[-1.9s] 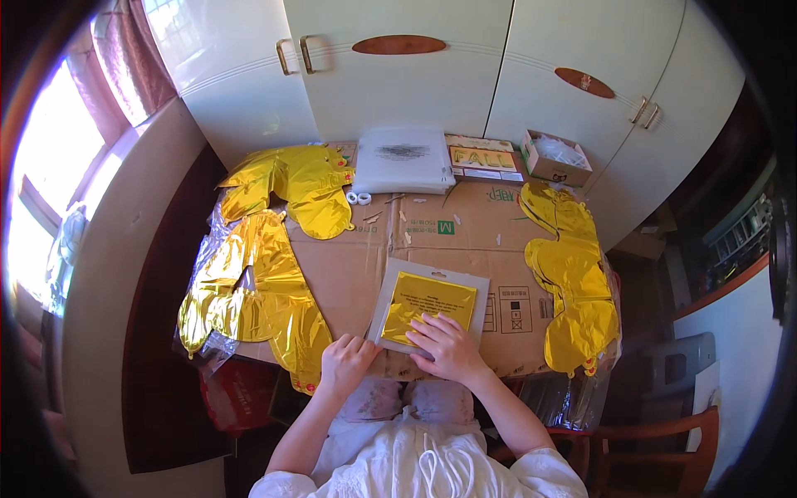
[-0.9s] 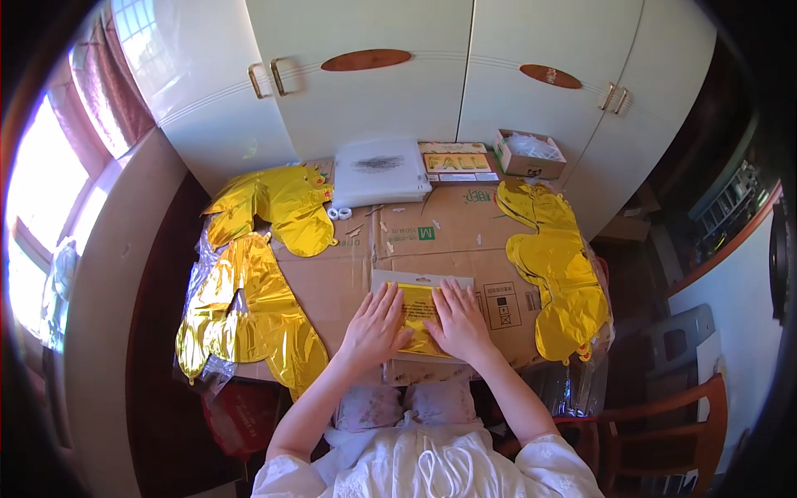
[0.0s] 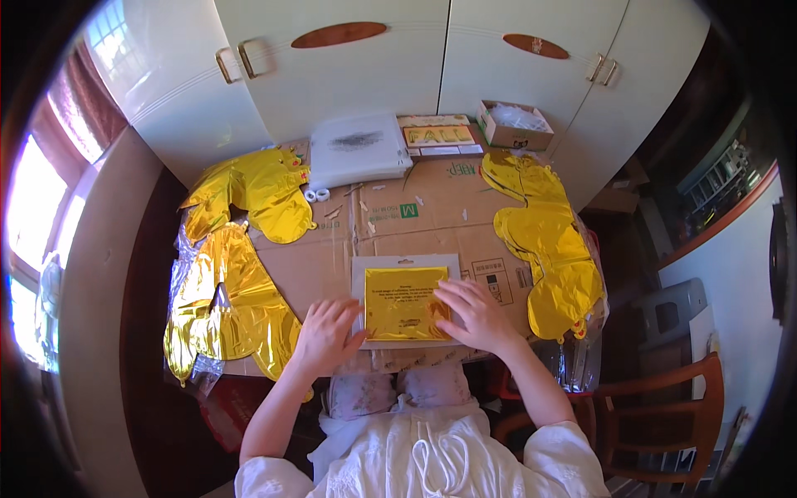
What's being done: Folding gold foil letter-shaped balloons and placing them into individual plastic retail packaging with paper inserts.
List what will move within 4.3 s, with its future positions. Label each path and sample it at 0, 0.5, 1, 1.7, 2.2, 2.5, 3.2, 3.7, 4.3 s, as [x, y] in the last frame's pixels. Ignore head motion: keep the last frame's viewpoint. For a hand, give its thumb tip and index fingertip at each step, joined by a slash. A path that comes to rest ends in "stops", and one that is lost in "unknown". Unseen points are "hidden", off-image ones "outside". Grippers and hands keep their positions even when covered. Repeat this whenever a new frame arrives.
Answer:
left hand: [364, 333]/[362, 307] [431, 359]/[446, 344] unknown
right hand: [438, 328]/[438, 294] [473, 356]/[474, 346] [463, 362]/[470, 358] [415, 441]/[414, 435] [453, 437]/[454, 430] [417, 442]/[417, 435] [422, 347]/[417, 334] [418, 348]/[406, 334] [417, 350]/[409, 336]

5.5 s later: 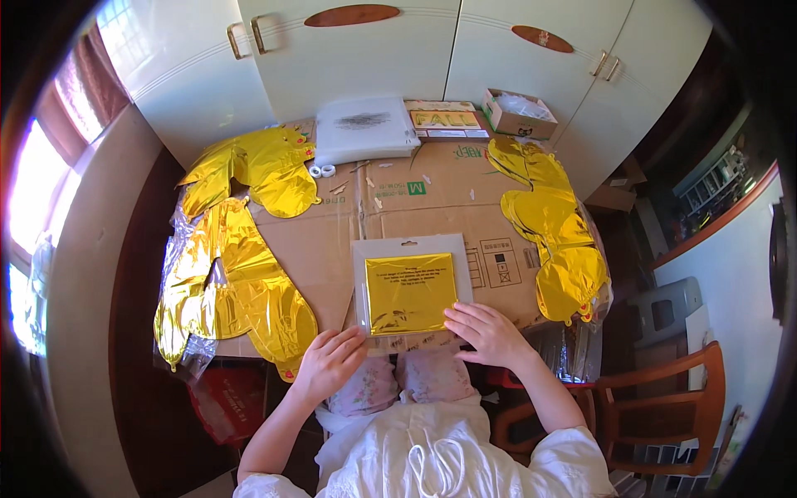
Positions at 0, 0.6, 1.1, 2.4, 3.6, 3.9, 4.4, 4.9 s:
plastic retail package with folded gold balloons: [411, 290] [411, 289] [412, 289] [428, 304] [547, 394] [541, 352] hidden hidden
left hand: [358, 356]/[361, 349] [359, 328]/[355, 329] [351, 322]/[348, 317] [373, 368]/[370, 339] [422, 388]/[433, 378] [406, 382]/[415, 374] [370, 384]/[377, 382] [275, 407]/[276, 408]
right hand: [457, 354]/[451, 323] [450, 325]/[459, 322] [454, 318]/[455, 308] [476, 349]/[478, 340] [561, 382]/[562, 381] [551, 340]/[554, 340] [526, 336]/[527, 336] [413, 389]/[409, 376]

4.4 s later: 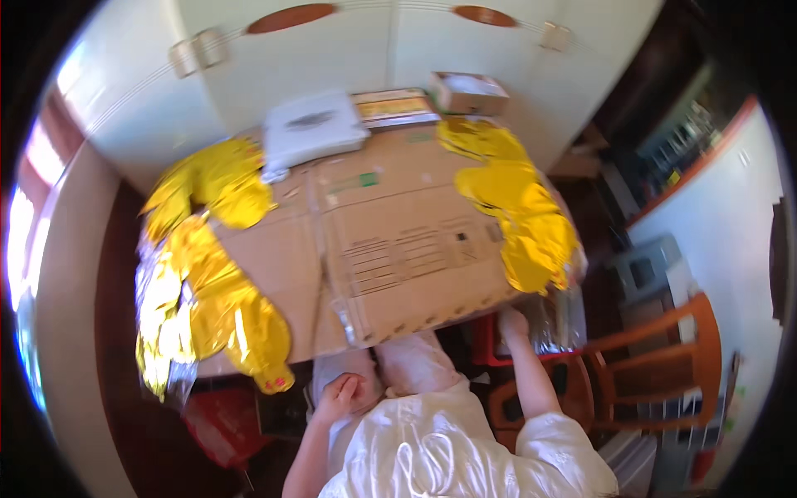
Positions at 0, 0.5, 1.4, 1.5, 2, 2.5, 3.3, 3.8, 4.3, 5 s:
gold foil letter A balloon: [208, 303] [208, 303] [217, 297] [219, 297] [214, 294] [208, 227] [388, 243] [394, 243] [385, 241] [365, 235]
gold foil letter L balloon: [524, 222] [524, 222] [524, 222] [524, 222] [524, 222] [524, 222] [524, 222] [524, 222] [529, 221] [450, 242]
left hand: [355, 383]/[362, 380] [270, 421]/[271, 421] [162, 420]/[154, 416] [156, 413]/[148, 408] [154, 378]/[148, 368] [178, 365]/[166, 349] [345, 314]/[333, 272] [361, 306]/[355, 258] [353, 285]/[348, 242] [407, 266]/[389, 230]
right hand: [506, 313]/[507, 313] [397, 382]/[391, 369] [171, 382]/[174, 379] [169, 380]/[172, 378] [150, 348]/[157, 346] [216, 210]/[218, 205] [491, 273]/[495, 261] [487, 280]/[496, 256] [488, 212]/[495, 197] [421, 203]/[434, 206]

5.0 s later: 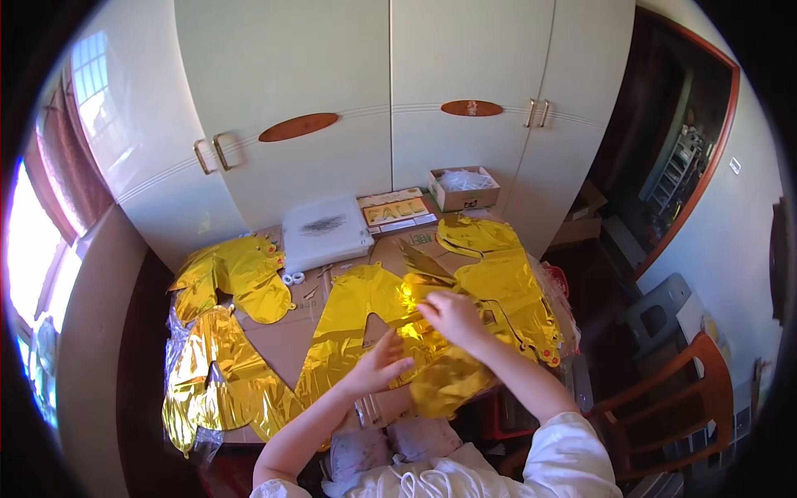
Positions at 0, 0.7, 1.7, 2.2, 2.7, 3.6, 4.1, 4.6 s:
gold foil letter L balloon: [446, 339] [385, 361] [387, 363] [385, 372] [388, 376] stops
left hand: [409, 361]/[395, 329] [380, 391]/[352, 362] [380, 401]/[342, 362] [341, 404]/[331, 373] [270, 320]/[266, 308] [261, 305]/[254, 306] [253, 306]/[252, 311] [247, 308]/[246, 312]
right hand: [419, 307]/[431, 308] [406, 328]/[410, 305] [400, 340]/[396, 320] [402, 339]/[397, 321] [398, 342]/[393, 324] [264, 297]/[277, 285] [276, 302]/[275, 281] [266, 300]/[263, 283]

